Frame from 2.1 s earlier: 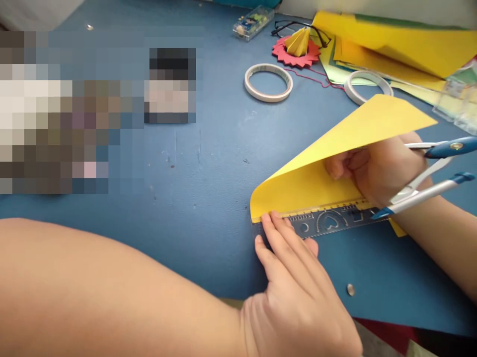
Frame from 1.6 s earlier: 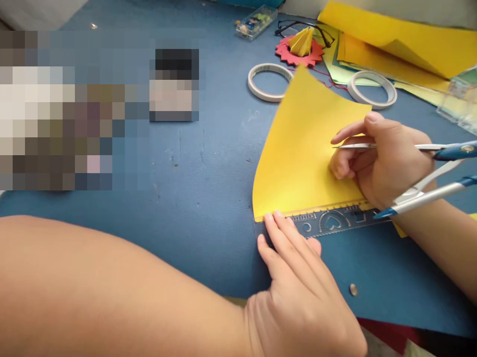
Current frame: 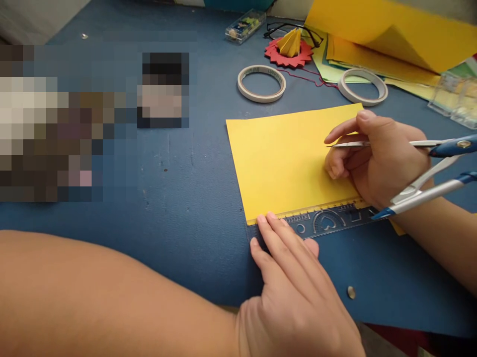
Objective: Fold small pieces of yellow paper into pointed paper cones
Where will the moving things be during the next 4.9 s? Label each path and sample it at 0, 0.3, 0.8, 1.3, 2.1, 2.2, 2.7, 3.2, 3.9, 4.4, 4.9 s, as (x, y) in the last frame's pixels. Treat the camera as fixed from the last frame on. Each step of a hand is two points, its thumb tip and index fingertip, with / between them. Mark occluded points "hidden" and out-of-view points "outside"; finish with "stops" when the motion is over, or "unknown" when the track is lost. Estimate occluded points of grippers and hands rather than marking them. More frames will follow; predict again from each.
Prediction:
clear plastic stencil ruler: (319, 222) (318, 222) (318, 223) (318, 223) (318, 224) (316, 224) (319, 224) (318, 223) (302, 230) stops
blue and silver drawing compass: (432, 166) (434, 165) (430, 166) (432, 166) (435, 166) (432, 167) (431, 167) (430, 164) (388, 208) (380, 210) (381, 214)
left hand: (310, 245)/(285, 228) (305, 235)/(284, 227) (297, 235)/(277, 231) (343, 252)/(283, 237) (409, 304)/(284, 237) (410, 302)/(283, 237) (384, 304)/(282, 238) (381, 296)/(287, 236) (369, 273)/(285, 244) (365, 264)/(286, 243) (362, 267)/(287, 246)
right hand: (352, 111)/(334, 139) (352, 111)/(334, 139) (352, 113)/(333, 140) (353, 114)/(337, 142) (353, 115)/(343, 144) (351, 116)/(343, 143) (352, 115)/(341, 143) (350, 114)/(340, 140) (270, 193)/(321, 215) (269, 195)/(316, 220) (265, 202)/(308, 225)

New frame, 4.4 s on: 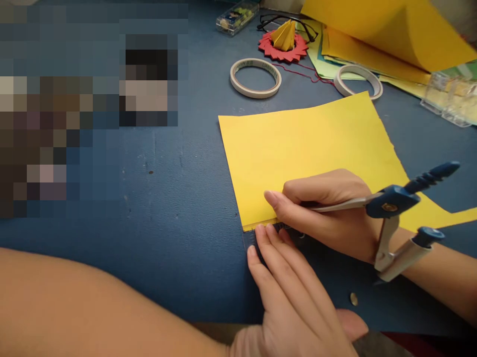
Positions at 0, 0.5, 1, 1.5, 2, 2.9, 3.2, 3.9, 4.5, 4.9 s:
clear plastic stencil ruler: (300, 234) (299, 235) (318, 238) (332, 267) (339, 265) hidden (256, 271) (275, 233) (272, 238) (267, 239)
blue and silver drawing compass: (391, 216) (391, 221) (464, 111) (382, 122) (377, 117) (377, 112) stops
left hand: (366, 267)/(284, 248) (363, 270)/(285, 251) (338, 312)/(282, 258) (300, 355)/(290, 298) (265, 304)/(279, 271) (195, 252)/(208, 228) (231, 138)/(262, 173) (230, 170)/(252, 154) (266, 230)/(250, 155) (261, 229)/(252, 156)
right hand: (266, 199)/(318, 225) (262, 206)/(309, 231) (321, 146)/(362, 198) (355, 131)/(384, 159) (373, 123)/(378, 137) (370, 121)/(375, 134) (369, 123)/(375, 136) (367, 127)/(378, 138) stops

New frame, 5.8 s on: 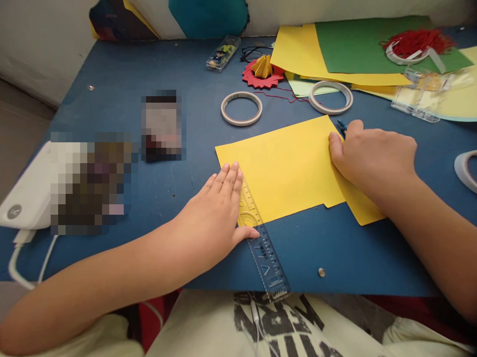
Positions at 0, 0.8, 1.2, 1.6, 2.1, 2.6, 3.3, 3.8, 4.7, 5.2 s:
clear plastic stencil ruler: (258, 236) (258, 237) (255, 237) (256, 235) (267, 203) (275, 190) (267, 200) stops
blue and silver drawing compass: (342, 128) (344, 129) (357, 135) stops
left hand: (255, 231)/(243, 175) (255, 232)/(242, 175) (254, 231)/(245, 174) (255, 229)/(260, 175) (227, 151)/(228, 142) (248, 229)/(246, 191) (259, 239)/(255, 216) (256, 238)/(254, 214) (253, 241)/(254, 215) (263, 242)/(259, 215)
right hand: (337, 140)/(352, 144) (337, 141)/(354, 146) (285, 177)/(292, 176) (284, 179)/(283, 173) (283, 199)/(299, 185) (280, 201)/(264, 180) (276, 209)/(258, 180) (276, 208)/(257, 181) stops

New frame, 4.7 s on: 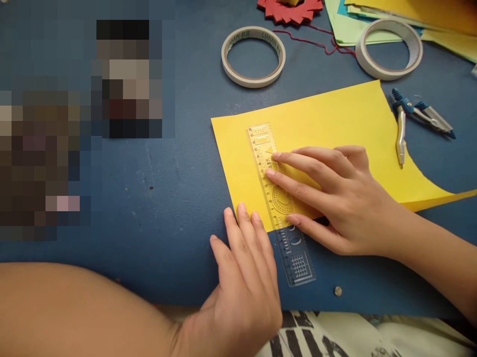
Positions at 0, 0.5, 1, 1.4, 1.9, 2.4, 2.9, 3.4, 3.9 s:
clear plastic stencil ruler: (279, 201) (280, 201) (280, 202) (279, 199) (277, 193) (274, 178) (272, 178) (272, 179) hidden
left hand: (257, 251)/(261, 221) (271, 257)/(268, 222) (272, 261)/(268, 223) (260, 250)/(263, 223) (253, 250)/(263, 223) (257, 251)/(262, 225) (259, 253)/(262, 225) stops
right hand: (291, 211)/(268, 175) (292, 211)/(265, 175) (292, 208)/(267, 175) (291, 210)/(267, 174) (289, 204)/(268, 164) (292, 212)/(269, 177) (288, 227)/(268, 177) (289, 225)/(268, 175) unknown

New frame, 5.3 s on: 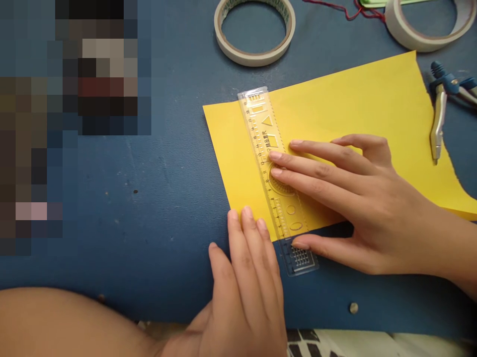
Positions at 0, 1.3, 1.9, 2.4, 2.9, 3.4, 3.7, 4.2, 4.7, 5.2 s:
left hand: (261, 261)/(263, 231) (266, 291)/(267, 244) (270, 286)/(267, 243) (273, 287)/(272, 241) (267, 224)/(260, 236) (264, 233)/(258, 240) (254, 233)/(249, 248) (251, 228)/(233, 245) (252, 224)/(234, 240) (255, 222)/(234, 238)

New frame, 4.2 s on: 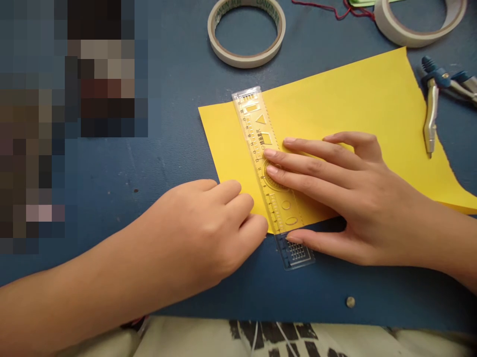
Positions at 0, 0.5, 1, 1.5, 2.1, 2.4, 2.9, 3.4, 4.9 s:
left hand: (248, 224)/(230, 240) (248, 220)/(231, 236) (251, 218)/(231, 234) (251, 213)/(231, 231) (257, 204)/(232, 216) (255, 200)/(227, 213) (254, 191)/(227, 205) (250, 184)/(222, 199) (243, 175)/(218, 192)

